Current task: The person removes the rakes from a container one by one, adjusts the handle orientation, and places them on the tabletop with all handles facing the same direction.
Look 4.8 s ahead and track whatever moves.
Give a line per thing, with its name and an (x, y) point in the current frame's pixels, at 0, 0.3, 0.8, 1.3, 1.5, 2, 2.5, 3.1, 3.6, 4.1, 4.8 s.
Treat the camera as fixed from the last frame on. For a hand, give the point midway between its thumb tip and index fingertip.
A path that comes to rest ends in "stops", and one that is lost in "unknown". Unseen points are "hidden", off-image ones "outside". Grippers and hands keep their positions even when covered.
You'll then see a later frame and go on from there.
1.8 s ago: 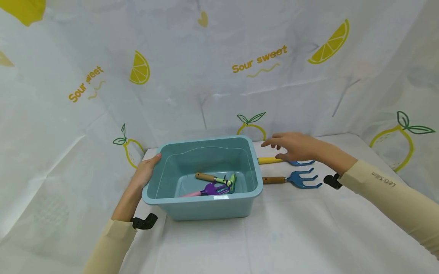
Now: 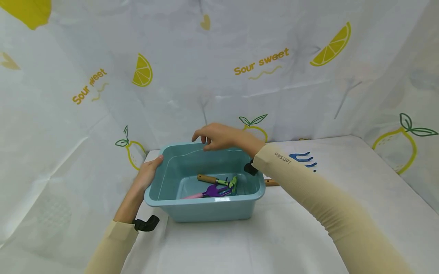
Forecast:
green hand rake with wooden handle: (217, 181) (217, 181) (217, 181) (217, 181) (217, 181) (218, 181) (218, 182) (216, 181) (212, 176) (210, 173) (205, 171)
right hand: (202, 146) (200, 152) (197, 163) (199, 170) (200, 173) (206, 179) (206, 181) (204, 182) (202, 178) (201, 175) (192, 173)

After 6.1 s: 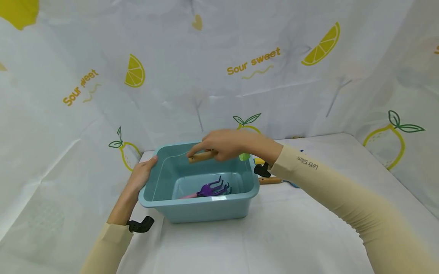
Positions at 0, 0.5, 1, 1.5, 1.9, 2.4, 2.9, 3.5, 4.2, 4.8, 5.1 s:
green hand rake with wooden handle: (218, 155) (240, 151) (269, 150) (286, 164) (291, 181) (292, 197) (292, 203) (292, 202) (287, 203) stops
right hand: (208, 157) (228, 154) (256, 155) (277, 166) (285, 182) (283, 199) (284, 206) (282, 203) (280, 166) (258, 154) (240, 149)

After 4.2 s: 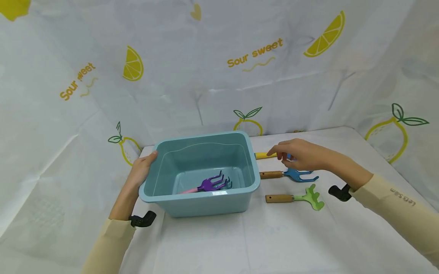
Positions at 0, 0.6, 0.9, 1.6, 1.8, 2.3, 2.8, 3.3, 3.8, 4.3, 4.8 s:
right hand: (281, 161) (260, 149) (241, 144) (204, 145) (197, 149) (187, 164) (188, 178) (191, 190) (191, 194) stops

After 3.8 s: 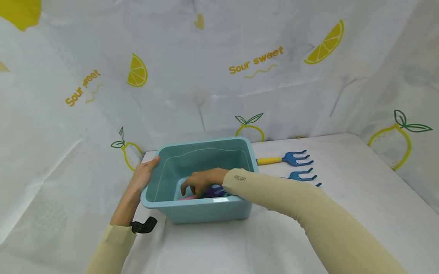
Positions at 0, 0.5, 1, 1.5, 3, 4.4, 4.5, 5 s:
purple hand rake with pink handle: (204, 194) (203, 194) (203, 194) (201, 194) (197, 176) (198, 163) (198, 162) (204, 156)
right hand: (193, 199) (195, 199) (193, 199) (192, 199) (190, 177) (191, 162) (192, 161) (197, 156)

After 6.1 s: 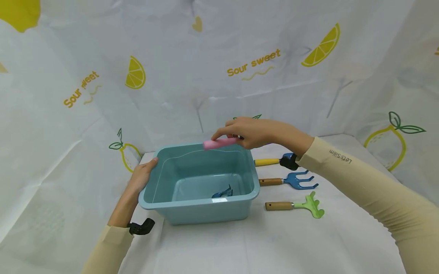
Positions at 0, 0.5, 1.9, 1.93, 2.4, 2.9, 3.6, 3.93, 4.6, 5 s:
purple hand rake with pink handle: (239, 140) (264, 136) (332, 144) (333, 144) (337, 151) (338, 153) (335, 153) (331, 157) stops
right hand: (230, 142) (254, 137) (329, 149) (329, 149) (332, 157) (329, 160) (325, 159) (320, 156) (300, 137) (278, 135)

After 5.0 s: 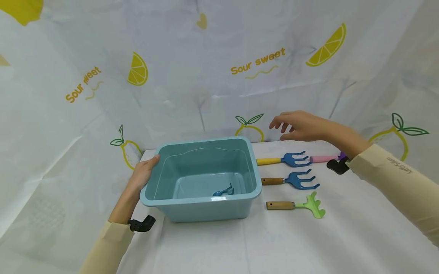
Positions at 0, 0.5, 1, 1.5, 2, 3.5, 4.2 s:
right hand: (281, 135) (249, 140) (215, 148) (193, 157) (189, 170) (192, 197) (197, 202)

